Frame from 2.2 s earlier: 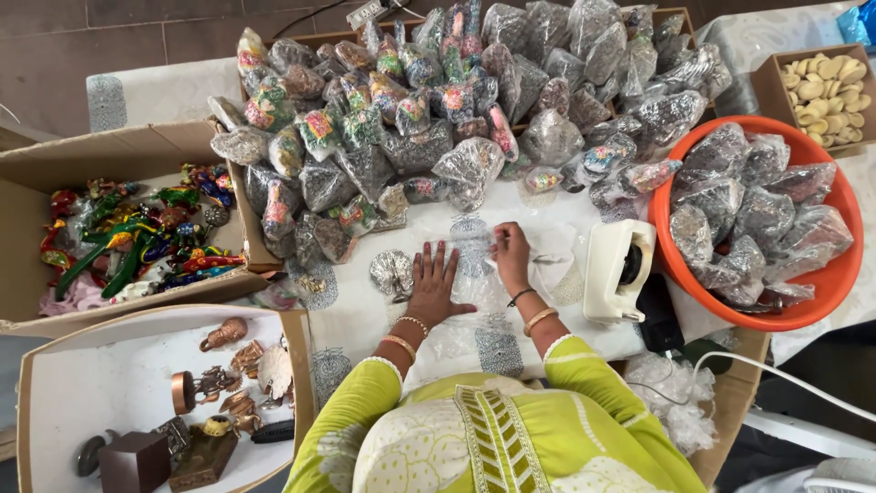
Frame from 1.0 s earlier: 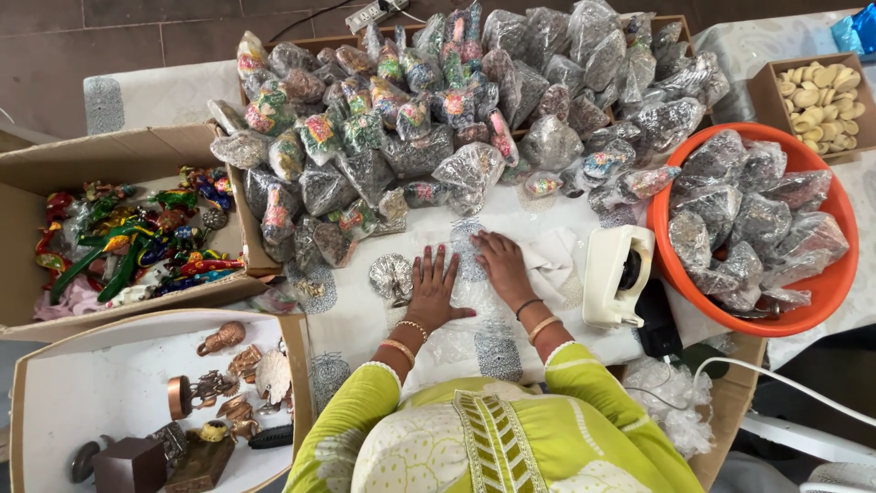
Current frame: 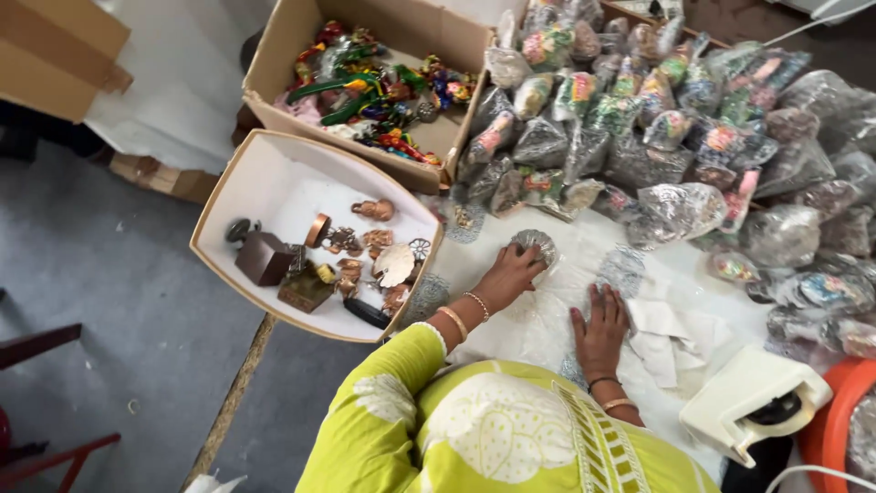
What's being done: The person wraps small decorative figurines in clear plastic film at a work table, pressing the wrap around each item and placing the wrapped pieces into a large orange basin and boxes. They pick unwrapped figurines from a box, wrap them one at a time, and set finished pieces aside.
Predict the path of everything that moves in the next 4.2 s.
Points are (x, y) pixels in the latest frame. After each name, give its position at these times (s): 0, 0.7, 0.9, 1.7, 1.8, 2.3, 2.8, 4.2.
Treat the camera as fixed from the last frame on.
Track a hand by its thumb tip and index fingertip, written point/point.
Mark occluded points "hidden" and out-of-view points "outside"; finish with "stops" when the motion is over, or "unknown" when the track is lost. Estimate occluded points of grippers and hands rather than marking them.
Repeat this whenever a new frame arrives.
silver fan-shaped metal figurine: (532, 249) (414, 209) (386, 219) (398, 236) stops
left hand: (530, 286)/(543, 265) (387, 225)/(390, 208) (361, 227)/(362, 217) (359, 184)/(360, 179) (346, 155)/(343, 155) (342, 113)/(325, 72) (346, 120)/(326, 71) (401, 111)/(397, 101)

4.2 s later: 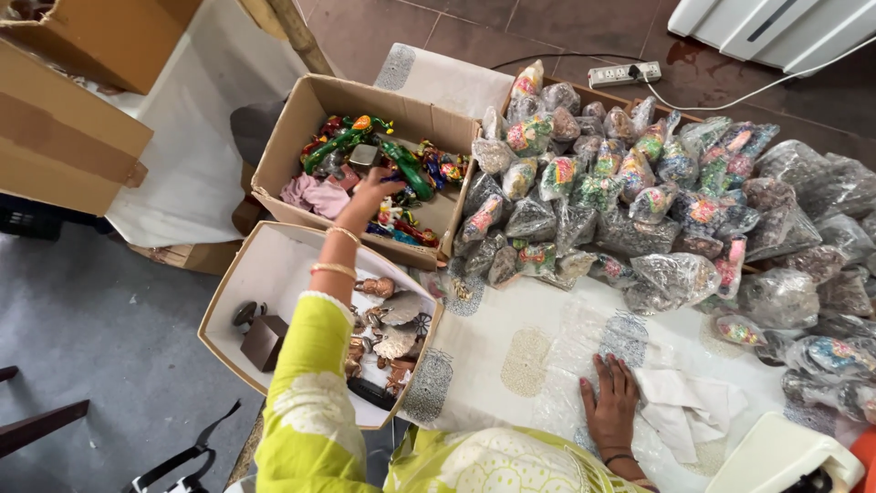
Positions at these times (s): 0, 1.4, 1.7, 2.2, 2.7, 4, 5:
red peacock figurine: hidden hidden hidden (353, 161) (396, 184) (396, 204) (396, 204)
clear plastic wrap sheet: (589, 370) (589, 370) (589, 370) (589, 370) (589, 370) (589, 370) (562, 385)
pink cloth: (315, 196) (382, 197) (373, 203) stops
left hand: (399, 184)/(395, 173) (387, 186)/(377, 169) (337, 174)/(299, 145) (393, 191)/(373, 182) (438, 229)/(411, 196) (526, 369)/(524, 319) (495, 406)/(509, 373)
right hand: (583, 380)/(598, 357) (584, 377)/(597, 354) (584, 376)/(596, 353) (583, 379)/(596, 356) (583, 380)/(595, 357) (667, 386)/(674, 372) (625, 407)/(624, 397)

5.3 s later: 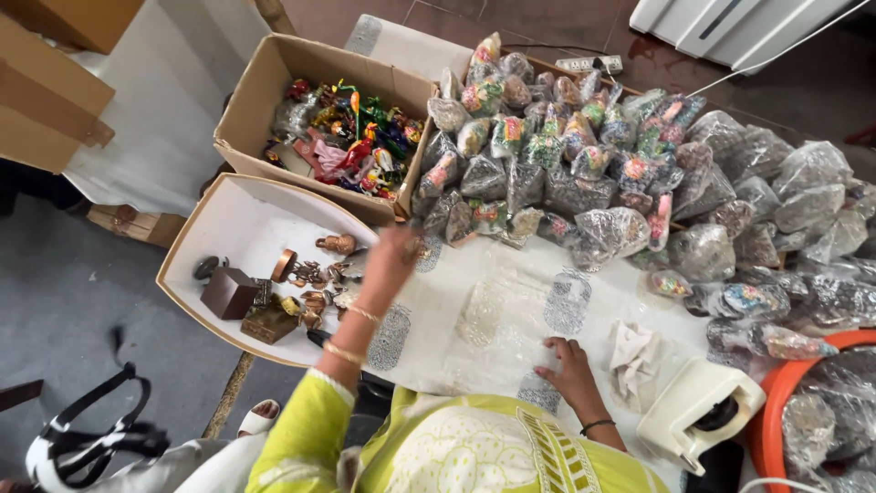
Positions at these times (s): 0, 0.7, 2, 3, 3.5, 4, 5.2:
red peacock figurine: (356, 153) (352, 139) (469, 250) (540, 284) (544, 304) (552, 320) (549, 327)
clear plastic wrap sheet: (509, 322) (509, 322) (509, 314) (561, 287) stops
left hand: (419, 248)/(421, 235) (352, 154)/(342, 145) (454, 248)/(450, 229) (518, 275)/(526, 261) (527, 294)/(535, 286) (537, 305)/(546, 300) (528, 319)/(541, 305)
right hand: (536, 371)/(545, 344) (535, 377)/(546, 348) (540, 343)/(550, 323) (589, 414)/(582, 404) outside outside (541, 362)/(545, 352)

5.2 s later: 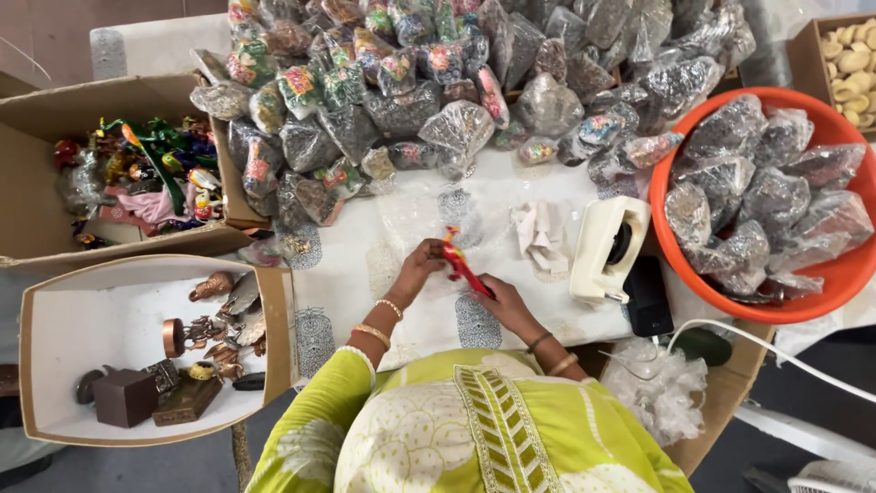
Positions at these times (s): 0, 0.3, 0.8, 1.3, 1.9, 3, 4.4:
red peacock figurine: (458, 264) (520, 250) (434, 235) (440, 226) (436, 238) (435, 228) (438, 237)
clear plastic wrap sheet: (435, 233) (429, 234) (438, 255) stops
white wiping cloth: (541, 237) (541, 237) (541, 237) (543, 221) (431, 216) (461, 230) (458, 250)
left hand: (442, 264)/(448, 246) (436, 287)/(455, 267) (415, 232)/(404, 217) (431, 241)/(426, 218) (438, 242)/(420, 215) (442, 252)/(427, 215) (431, 222)/(434, 223)
right hand: (472, 297)/(473, 286) (515, 285)/(512, 278) (469, 251)/(464, 235) (519, 227)/(522, 200) (429, 227)/(426, 201) (467, 235)/(469, 209) (467, 265)/(455, 235)

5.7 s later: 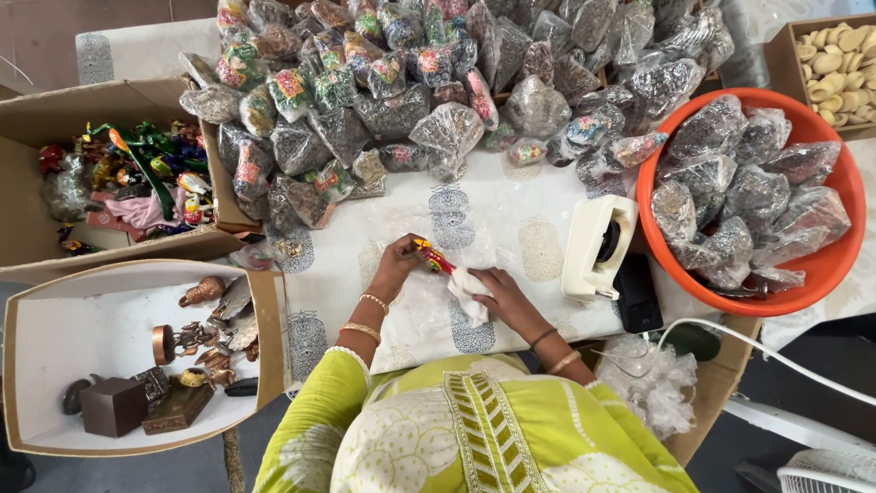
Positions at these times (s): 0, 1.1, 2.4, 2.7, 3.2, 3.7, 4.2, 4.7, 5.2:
red peacock figurine: (435, 259) (417, 248) (428, 255) (428, 254) (428, 255) (427, 255) (431, 255) (428, 253) (418, 250)
white wiping cloth: (468, 292) (543, 229) stops
left hand: (423, 259)/(426, 247) (401, 238)/(400, 239) (413, 245)/(413, 247) (414, 247)/(413, 249) (415, 246)/(411, 250) (416, 246)/(411, 250) (420, 246)/(413, 251) (419, 244)/(406, 246) (398, 253)/(385, 243)
right hand: (474, 300)/(468, 270) (492, 271)/(505, 233) (478, 297)/(486, 292) (467, 245)/(470, 236) (494, 230)/(495, 229) (480, 227)/(482, 228) (549, 382)/(550, 378) (469, 260)/(466, 241) (464, 257)/(444, 247)

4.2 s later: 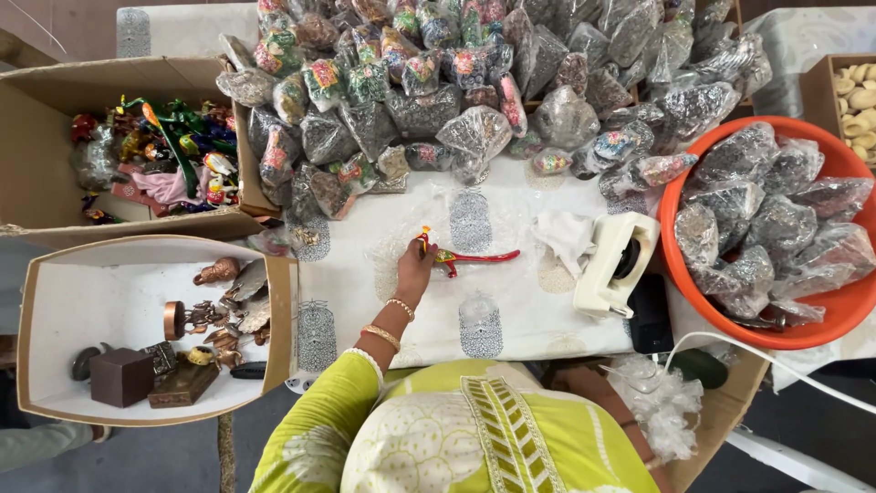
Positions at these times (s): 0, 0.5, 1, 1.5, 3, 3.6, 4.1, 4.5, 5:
clear plastic wrap sheet: (458, 249) (458, 249) (458, 249) (441, 252) (451, 249) (451, 252) (446, 262) (442, 266) (447, 270)
left hand: (435, 246)/(427, 251) (434, 244)/(421, 245) (413, 252)/(401, 241) (391, 261)/(392, 239) (438, 234)/(435, 222) (434, 284)/(439, 260) stops
right hand: (555, 392)/(555, 388) (488, 263)/(486, 245) (480, 260)/(461, 249) (469, 265)/(452, 251) (468, 267)/(448, 255) (468, 268)/(459, 253) (453, 250)/(456, 221) (451, 271)/(443, 258) (457, 282)/(450, 269)

